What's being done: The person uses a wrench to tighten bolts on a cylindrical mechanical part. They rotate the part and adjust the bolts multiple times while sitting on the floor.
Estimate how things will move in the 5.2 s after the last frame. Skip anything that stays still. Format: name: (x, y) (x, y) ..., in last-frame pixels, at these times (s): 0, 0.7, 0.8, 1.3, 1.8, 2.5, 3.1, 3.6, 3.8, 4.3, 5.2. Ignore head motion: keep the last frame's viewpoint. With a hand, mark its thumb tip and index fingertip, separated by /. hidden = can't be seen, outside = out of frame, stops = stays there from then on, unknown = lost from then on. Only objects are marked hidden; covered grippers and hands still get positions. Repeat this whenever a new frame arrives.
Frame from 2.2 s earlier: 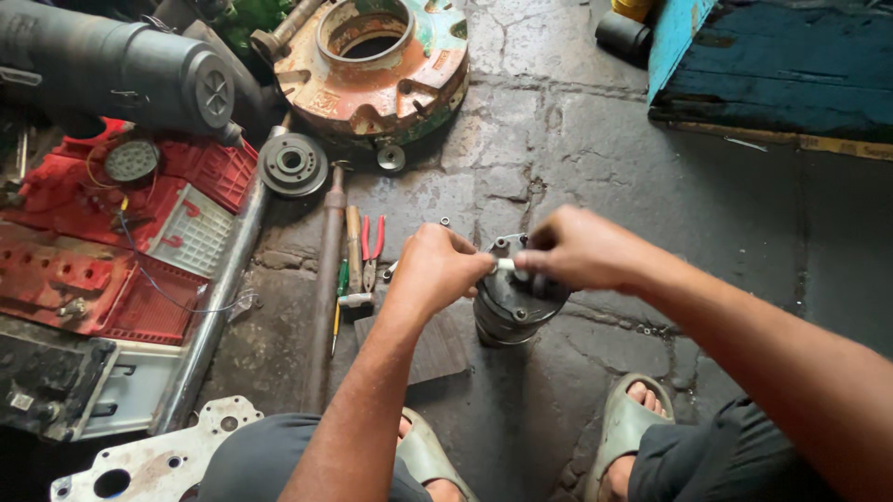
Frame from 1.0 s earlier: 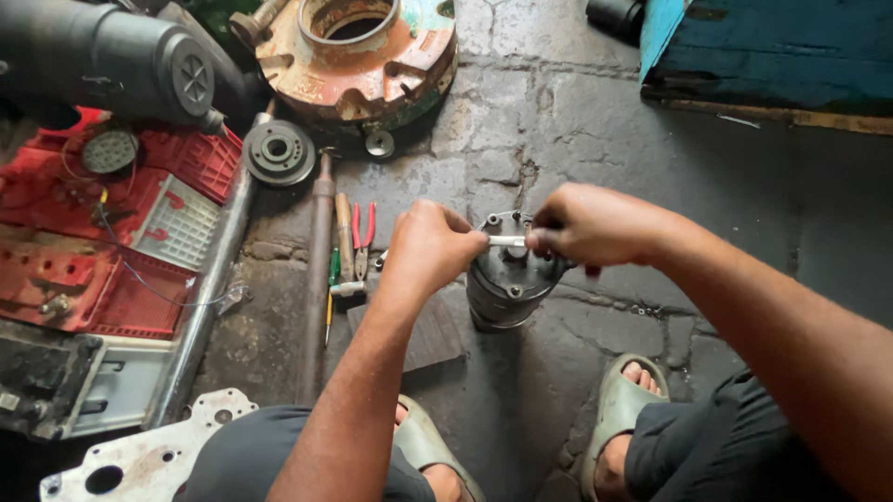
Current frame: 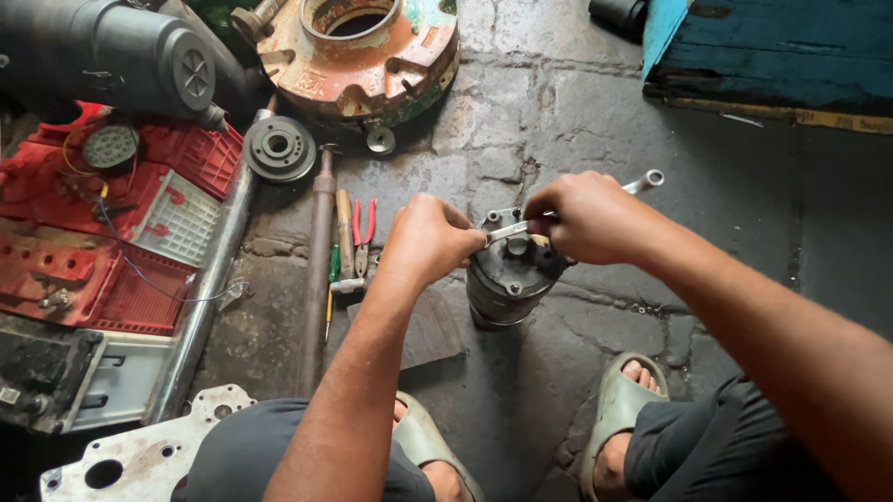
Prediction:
long silver ring wrench: (561, 215) (554, 260) (555, 292) (555, 257) (570, 191) (590, 260) (537, 240) (564, 233) (548, 257) (538, 300) (542, 294)
cylindrical starter motor: (512, 275) (512, 275) (512, 275) (512, 275) (524, 264) (538, 275) (499, 275) (497, 282) stops
left hand: (478, 238)/(468, 238) (479, 236)/(468, 235) (479, 239)/(468, 237) (480, 240)/(468, 239) (571, 289)/(478, 223) (529, 332)/(525, 209) (507, 319)/(467, 225) (458, 275)/(473, 229) (461, 246)/(466, 232) (466, 244)/(462, 242) (465, 272)/(463, 239)
right hand: (537, 230)/(534, 227) (534, 251)/(539, 265) (526, 265)/(533, 282) (541, 264)/(544, 266) (551, 206)/(578, 227) (579, 278)/(579, 291) (537, 260)/(530, 256) (545, 234)/(556, 239) (533, 252)/(544, 270) (504, 274)/(521, 305) (509, 276)/(525, 298)

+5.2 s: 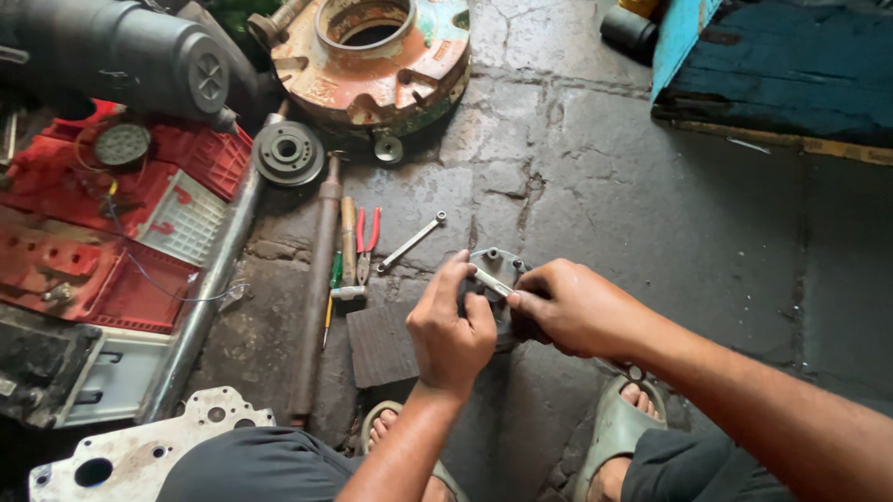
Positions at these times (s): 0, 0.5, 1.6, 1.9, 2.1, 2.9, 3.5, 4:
long silver ring wrench: (541, 315) (541, 287) (540, 256) (541, 285) (510, 341) (548, 308) (526, 327) (535, 234)
right hand: (509, 296)/(524, 318) (515, 277)/(525, 293) (534, 266)/(535, 270) (523, 283)/(533, 293) (495, 323)/(496, 332) (536, 299)/(542, 318) (511, 318)/(521, 330) (557, 237)/(543, 237)

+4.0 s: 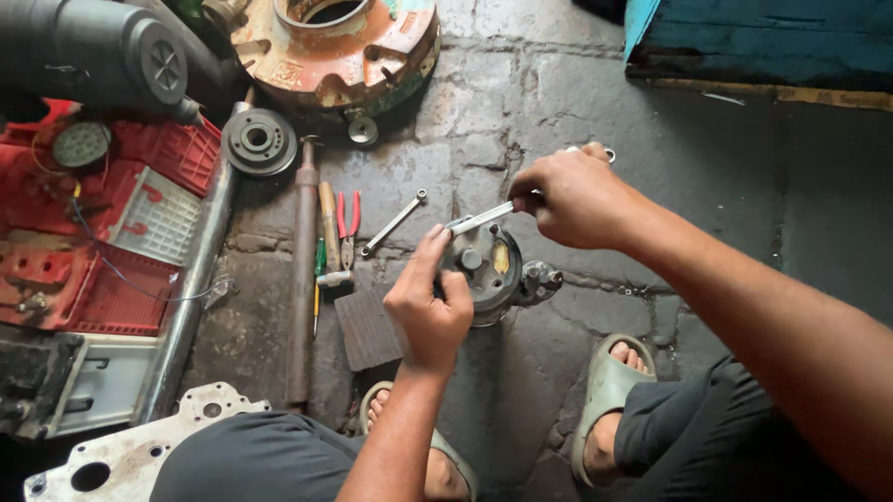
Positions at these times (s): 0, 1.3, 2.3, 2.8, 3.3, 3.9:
long silver ring wrench: (516, 204) (529, 286) (536, 254) (542, 239) (516, 321) (491, 326)
left hand: (441, 268)/(443, 227) (447, 237)/(451, 225) (452, 230)/(442, 234) (462, 232)/(450, 225) stops
right hand: (538, 206)/(524, 207) (492, 256)/(502, 283) (503, 245)/(518, 269) (524, 246)/(535, 249) (495, 303)/(507, 313) (482, 311)/(493, 329)

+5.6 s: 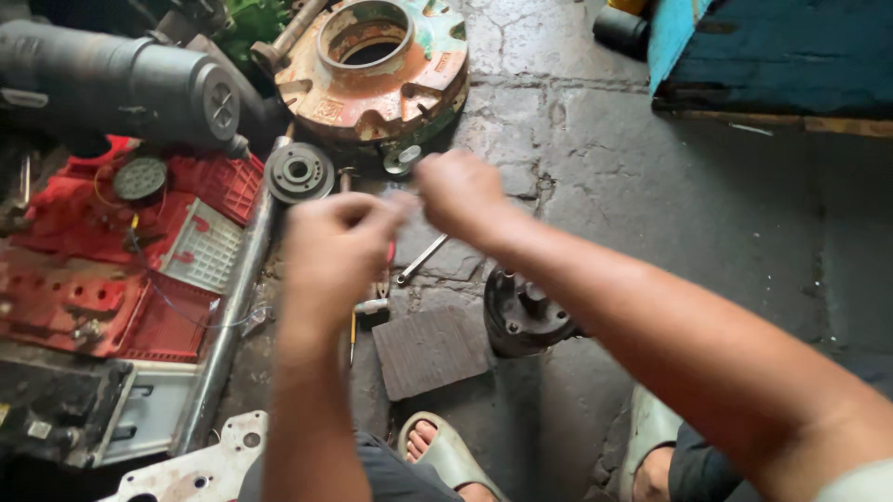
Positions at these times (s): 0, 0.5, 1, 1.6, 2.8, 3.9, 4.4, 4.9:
long silver ring wrench: (460, 216) (438, 312) (556, 340) (590, 323) (498, 205) (598, 306) (544, 196) (462, 271)
left hand: (407, 209)/(405, 232) (464, 233)/(456, 226) (509, 263)/(506, 265) (512, 255)/(499, 257) (515, 278)/(485, 276) (521, 256)/(506, 249) (528, 268)/(504, 262) (383, 136)/(393, 178)
right hand: (433, 191)/(435, 191) (405, 408)/(391, 364) (628, 444)/(574, 411) (661, 387)/(656, 363) (458, 182)/(453, 144) (673, 394)/(644, 350) (539, 187)/(560, 142) (387, 274)/(403, 269)

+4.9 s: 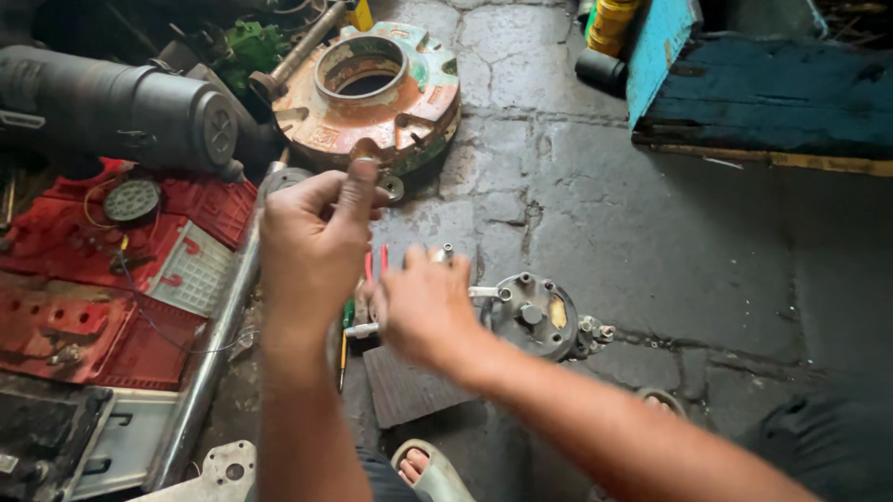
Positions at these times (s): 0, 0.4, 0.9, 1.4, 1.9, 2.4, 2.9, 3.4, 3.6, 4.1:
long silver ring wrench: (446, 291) (537, 363) (638, 343) (628, 351) stops
cylindrical starter motor: (530, 321) (530, 321) (530, 321) (559, 307) (575, 266) (622, 288) (586, 254) (511, 270) (506, 273) (498, 268)
left hand: (374, 162)/(382, 201) (447, 231)/(428, 243) (507, 285)/(497, 277) (553, 278)/(533, 238) (528, 311)/(518, 302) (612, 243)/(587, 276) (554, 218)/(536, 244) (429, 261)/(456, 262) (422, 275)/(449, 272) (447, 340)/(426, 306)
right hand: (374, 293)/(389, 289) (535, 434)/(548, 412) (589, 366)/(609, 348) (627, 317)/(618, 304) (582, 323)/(584, 289) (588, 314)/(602, 309) (573, 297)/(583, 281) (517, 307)/(538, 285) (526, 317)/(537, 290) (514, 309)/(529, 284)

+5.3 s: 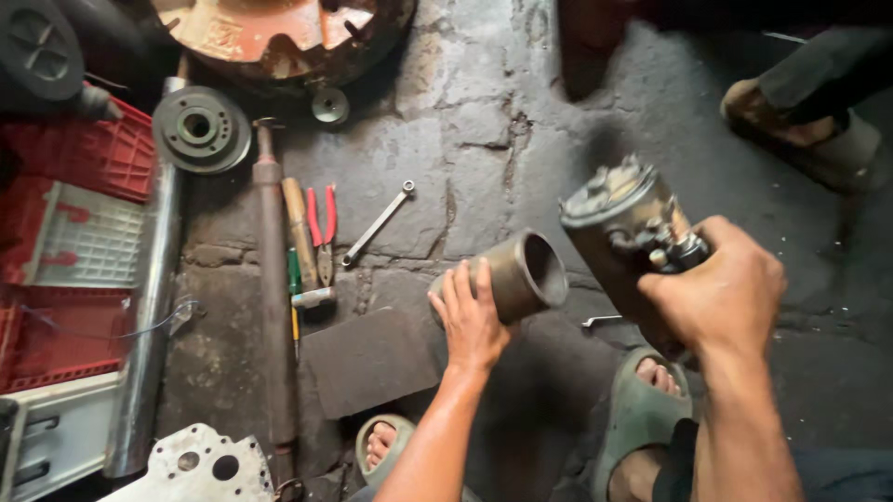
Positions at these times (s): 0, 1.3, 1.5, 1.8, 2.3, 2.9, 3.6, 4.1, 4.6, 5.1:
long silver ring wrench: (614, 319) (614, 319) (614, 319) (614, 319) (614, 319) (614, 319) (614, 319) (640, 313) (646, 270) (566, 258)
cylindrical starter motor: (638, 251) (618, 316) (618, 330) (550, 362) (447, 307) (478, 313) (467, 322) stops
hollow metal cylinder sleeve: (508, 280) (449, 313) (460, 337) stops
left hand: (501, 318)/(484, 257) (484, 315)/(466, 316) (390, 292)/(396, 299) (478, 312)/(522, 312) (379, 261)/(422, 229) (410, 291)/(438, 258) (390, 247)/(400, 225) (372, 247)/(363, 222) (402, 261)/(395, 237) (415, 262)/(408, 227)
right hand: (651, 274)/(689, 248) (615, 326)/(641, 287) (607, 342)/(633, 297) (563, 384)/(599, 322) (505, 366)/(525, 329) (546, 352)/(537, 302) (562, 318)/(558, 290) (619, 291)/(614, 302) (635, 253)/(631, 254) (601, 165)/(578, 147)

